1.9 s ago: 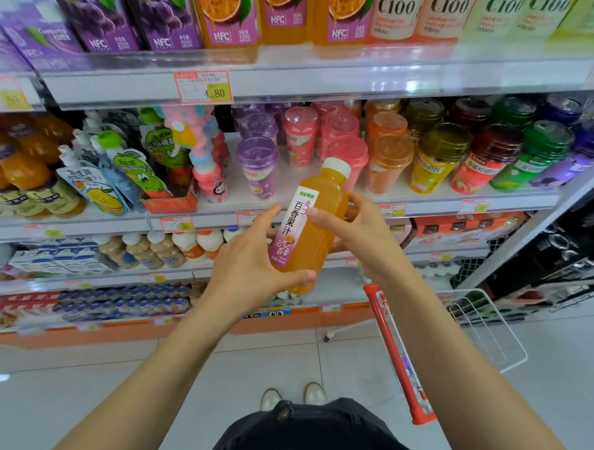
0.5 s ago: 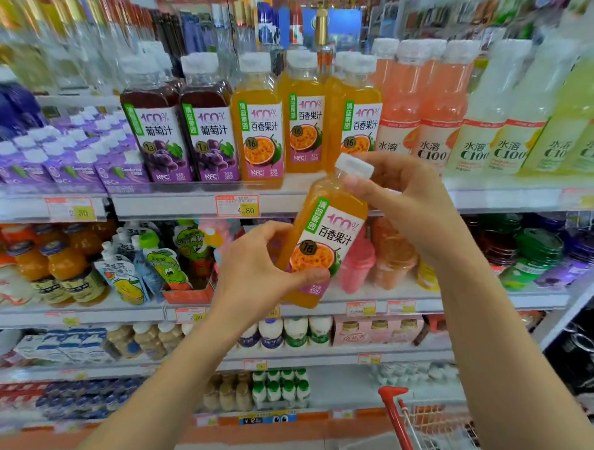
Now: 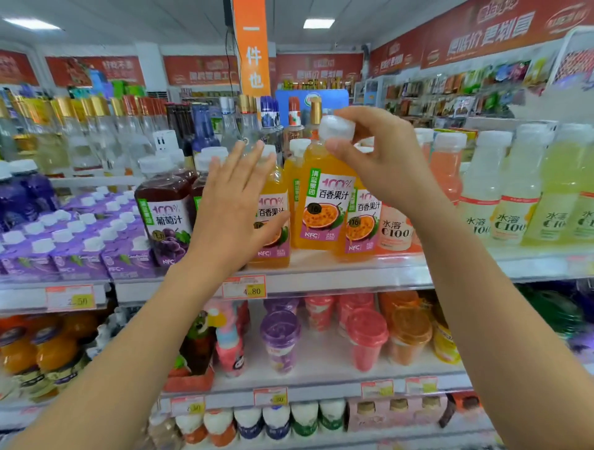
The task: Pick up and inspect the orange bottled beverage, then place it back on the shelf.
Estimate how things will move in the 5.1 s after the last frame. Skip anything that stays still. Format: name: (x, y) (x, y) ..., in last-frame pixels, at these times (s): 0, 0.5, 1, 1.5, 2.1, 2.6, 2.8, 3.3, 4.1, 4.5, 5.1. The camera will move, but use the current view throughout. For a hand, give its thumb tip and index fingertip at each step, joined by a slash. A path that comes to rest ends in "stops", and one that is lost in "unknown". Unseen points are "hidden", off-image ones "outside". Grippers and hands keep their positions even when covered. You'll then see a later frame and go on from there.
orange passion fruit juice bottle: (325, 190) (312, 212) stops
orange passion fruit juice bottle: (295, 190) (295, 190) (300, 190) (326, 152) (344, 131) (300, 265) (311, 320) (309, 386) (323, 398) (314, 422) (334, 365)
left hand: (290, 207)/(269, 153) (281, 193)/(270, 147) (281, 186)/(275, 146) (280, 187)/(275, 148) (293, 124)/(258, 86) (246, 294)/(258, 290) (256, 356)/(268, 348) (306, 448)/(315, 412) (310, 438)/(308, 389) (304, 432)/(313, 415) (316, 414)/(302, 358)
right hand: (327, 140)/(332, 121) (305, 167)/(307, 147) (286, 151)/(301, 156) (320, 73)/(322, 84) (429, 56)/(410, 66) (338, 287)/(345, 222) (310, 354)/(326, 292) (321, 399)/(316, 344) (345, 388)/(352, 355) (335, 448)/(326, 384) (333, 380)/(360, 330)

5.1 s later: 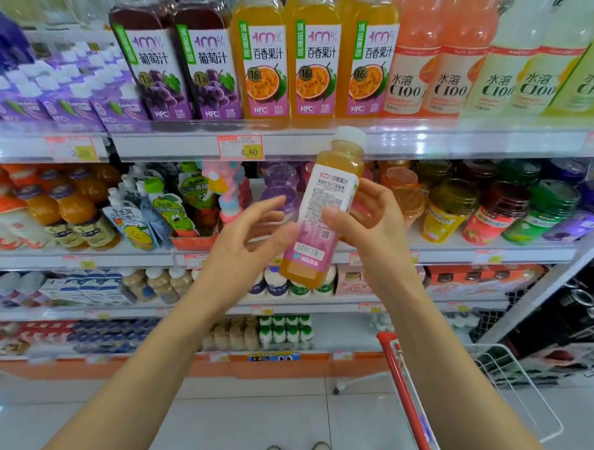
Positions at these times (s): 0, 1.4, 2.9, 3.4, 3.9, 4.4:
orange passion fruit juice bottle: (323, 213) outside (303, 3) stops
orange passion fruit juice bottle: outside outside outside outside outside (306, 64)
left hand: (300, 230)/(292, 200) outside (292, 7)/outside outside outside (264, 95)/(255, 54)
right hand: (319, 213)/(350, 182) outside outside outside outside (416, 41)/(403, 10)

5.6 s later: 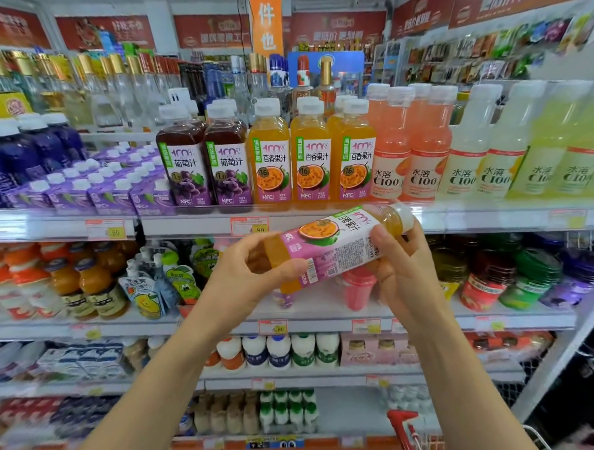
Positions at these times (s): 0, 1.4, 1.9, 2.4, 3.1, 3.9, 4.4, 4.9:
orange passion fruit juice bottle: (334, 244) (335, 172) (347, 31) (307, 88) (302, 115) hidden hidden hidden
orange passion fruit juice bottle: (354, 156) (354, 156) (354, 156) (354, 156) (354, 156) (354, 149) (374, 161) (336, 264)
left hand: (311, 264)/(294, 234) (292, 196)/(275, 164) (299, 133)/(289, 101) (299, 134)/(286, 101) (302, 130)/(290, 104) (318, 144)/(305, 98) (361, 191)/(349, 156) (310, 259)/(318, 251)
right hand: (371, 233)/(374, 211) (394, 112)/(382, 118) outside (303, 44)/(314, 36) (296, 98)/(307, 101) (340, 116)/(356, 105) (404, 90)/(407, 108) (392, 239)/(381, 232)

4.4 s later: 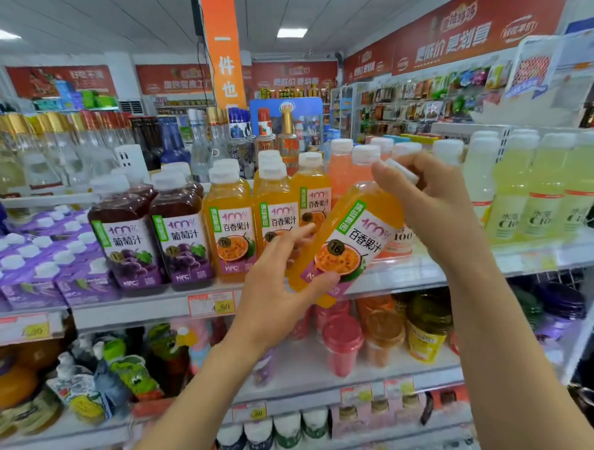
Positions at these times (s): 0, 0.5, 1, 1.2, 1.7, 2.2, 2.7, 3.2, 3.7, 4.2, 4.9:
orange passion fruit juice bottle: (349, 239) (318, 358) (322, 371) (328, 373) (305, 407) (307, 407) (316, 389) (323, 382) (328, 253) (326, 193) (322, 225)
left hand: (338, 272)/(319, 227) (286, 354)/(295, 337) (291, 373)/(278, 351) (291, 401)/(280, 353) (301, 393)/(280, 362) (299, 380)/(295, 375) (302, 420)/(285, 361) (306, 403)/(300, 366) (326, 283)/(297, 240) (293, 209)/(278, 165) (280, 203)/(276, 162)
right hand: (373, 161)/(377, 175) (378, 319)/(364, 307) (381, 356)/(367, 339) (392, 346)/(372, 351) (352, 402)/(339, 357) (317, 423)/(313, 358) (364, 340)/(349, 345) (350, 335)/(346, 287) (354, 185)/(354, 176) (324, 138)/(331, 121) (294, 130)/(301, 134)

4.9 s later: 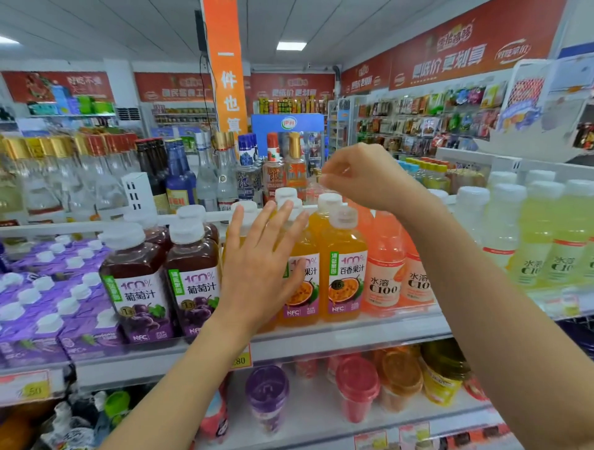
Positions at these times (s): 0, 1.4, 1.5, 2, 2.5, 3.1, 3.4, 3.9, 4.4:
orange passion fruit juice bottle: (324, 227) (328, 210) (320, 237) (328, 347) (328, 416) (324, 415) (317, 431) (338, 436) (339, 383)
left hand: (302, 252)/(299, 209) (289, 217)/(263, 183) (282, 240)/(260, 217) outside/(295, 361) outside/(300, 449) outside/(310, 421) outside/(341, 424) outside outside/(326, 417)
right hand: (318, 177)/(324, 178) (424, 192)/(405, 189) (422, 228)/(397, 215) (408, 342)/(393, 355) outside/(385, 409) (400, 447)/(378, 422) (371, 443)/(350, 446) (397, 416)/(377, 378) (389, 371)/(375, 331)

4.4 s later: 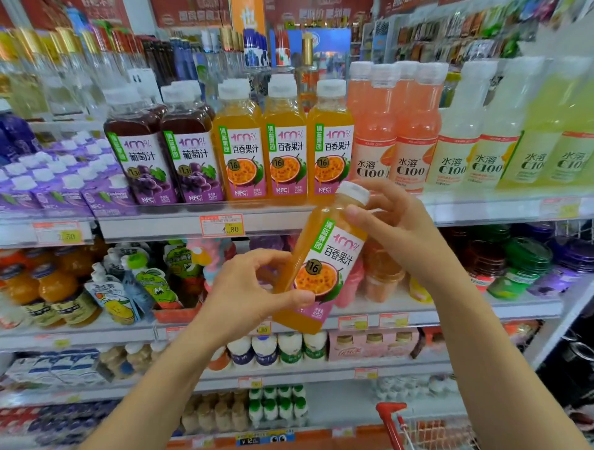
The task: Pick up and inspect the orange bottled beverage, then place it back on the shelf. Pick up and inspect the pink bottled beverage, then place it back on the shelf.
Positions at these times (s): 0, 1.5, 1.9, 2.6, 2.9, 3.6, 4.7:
orange passion fruit juice bottle: (323, 260) (323, 90) (315, 111) hidden hidden hidden hidden
pink C100 drink bottle: (375, 133) (375, 133) (375, 133) (371, 128) (378, 122) (388, 202) (346, 292)
left hand: (317, 297)/(298, 260) (306, 109)/(297, 77) (304, 112)/(297, 80) (336, 121)/(335, 70) (339, 123)/(334, 75) (381, 259)/(365, 214) (321, 305)/(303, 271)
right hand: (349, 207)/(346, 185) (309, 46)/(317, 33) (301, 89)/(323, 79) (363, 89)/(374, 62) (373, 87)/(380, 59) (424, 143)/(423, 138) (384, 281)/(381, 285)

